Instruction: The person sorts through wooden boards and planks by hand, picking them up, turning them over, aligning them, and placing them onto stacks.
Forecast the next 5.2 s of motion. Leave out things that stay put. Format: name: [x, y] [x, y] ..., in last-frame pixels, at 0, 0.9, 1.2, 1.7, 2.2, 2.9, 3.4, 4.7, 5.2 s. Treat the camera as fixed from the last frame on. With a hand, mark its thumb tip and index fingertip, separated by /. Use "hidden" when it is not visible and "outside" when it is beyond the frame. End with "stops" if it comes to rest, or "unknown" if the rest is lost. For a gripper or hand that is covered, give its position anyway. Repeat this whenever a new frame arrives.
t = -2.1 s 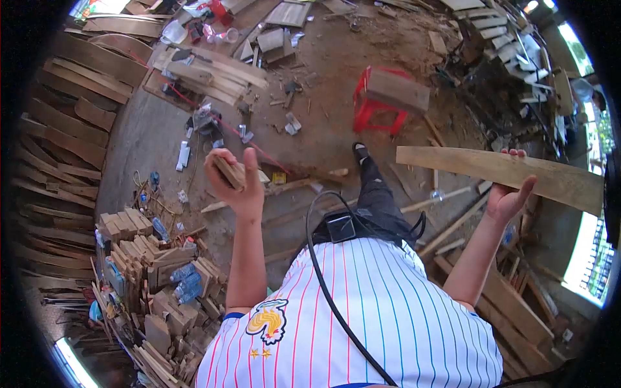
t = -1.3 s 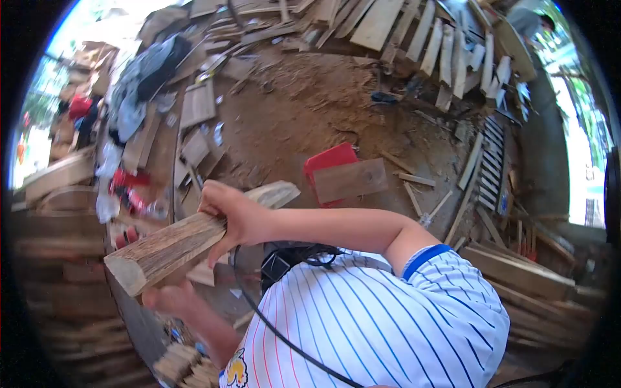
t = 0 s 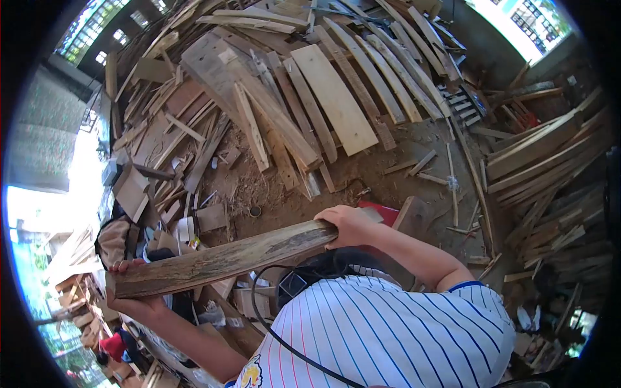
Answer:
long curved weathered plank: [233, 259] [230, 140] [295, 124] [308, 117] [281, 93] [257, 97] [252, 93] [252, 92] [260, 81]
short straight pale wood piece: hidden [164, 116] [249, 122] [250, 120] [208, 89] [211, 75] stops
left hand: [108, 285]/[112, 267] [141, 103]/[160, 92] [246, 121]/[256, 98] [258, 113]/[274, 105] [197, 80]/[207, 71] [205, 73]/[207, 56] [211, 57]/[211, 51] [228, 58]/[234, 62] [221, 55]/[236, 54]
right hand: [329, 244]/[318, 219] [271, 192]/[282, 132] [323, 197]/[356, 157] [325, 187]/[359, 153] [280, 148]/[305, 114] [256, 119]/[275, 83] [251, 117]/[270, 87] [270, 141]/[285, 107] [267, 132]/[293, 108]

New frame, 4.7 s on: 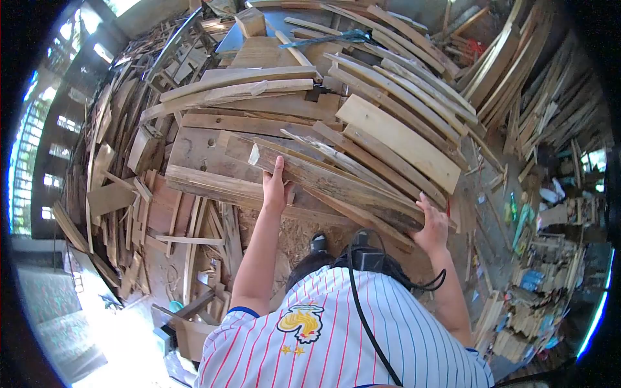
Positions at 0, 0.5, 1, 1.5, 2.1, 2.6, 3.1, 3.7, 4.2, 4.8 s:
long curved weathered plank: [342, 186] [340, 169] [345, 158] [340, 165] [336, 167] [332, 155] [334, 163] [346, 166] stops
left hand: [280, 158]/[279, 157] [272, 160]/[278, 147] [275, 147]/[287, 140] [268, 150]/[283, 134] [253, 146]/[269, 135] [238, 141]/[249, 129] [236, 150]/[248, 149] [73, 235]/[78, 198] outside/[73, 273] [309, 277]/[303, 268]
right hand: [414, 228]/[424, 194] [413, 224]/[419, 188] [412, 221]/[416, 196] [411, 221]/[414, 192] [411, 212]/[413, 185] [405, 184]/[404, 163] [400, 185]/[397, 163] [567, 284]/[578, 204] [578, 318]/[590, 225] [412, 293]/[416, 293]

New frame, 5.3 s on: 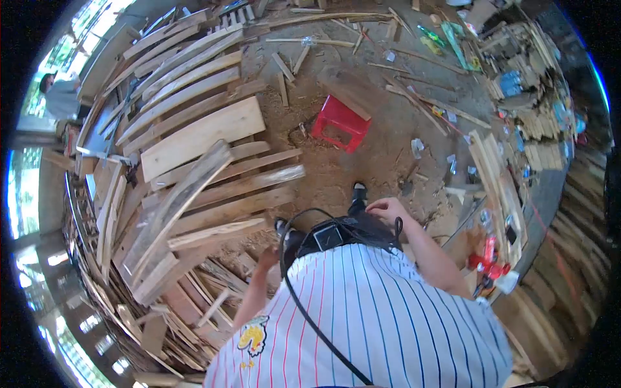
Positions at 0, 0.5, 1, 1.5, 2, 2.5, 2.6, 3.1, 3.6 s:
left hand: [281, 246]/[282, 247] [373, 164]/[367, 167] [363, 126]/[360, 126] [395, 84]/[392, 88] [371, 88]/[370, 92] [316, 10]/[317, 10] [320, 20]/[320, 20] [291, 18]/[291, 21] outside
right hand: [371, 213]/[367, 210] [452, 151]/[447, 147] [463, 183]/[462, 186] [481, 70]/[480, 73] [423, 11]/[423, 12] outside outside [145, 14]/[141, 17] [132, 82]/[130, 85]

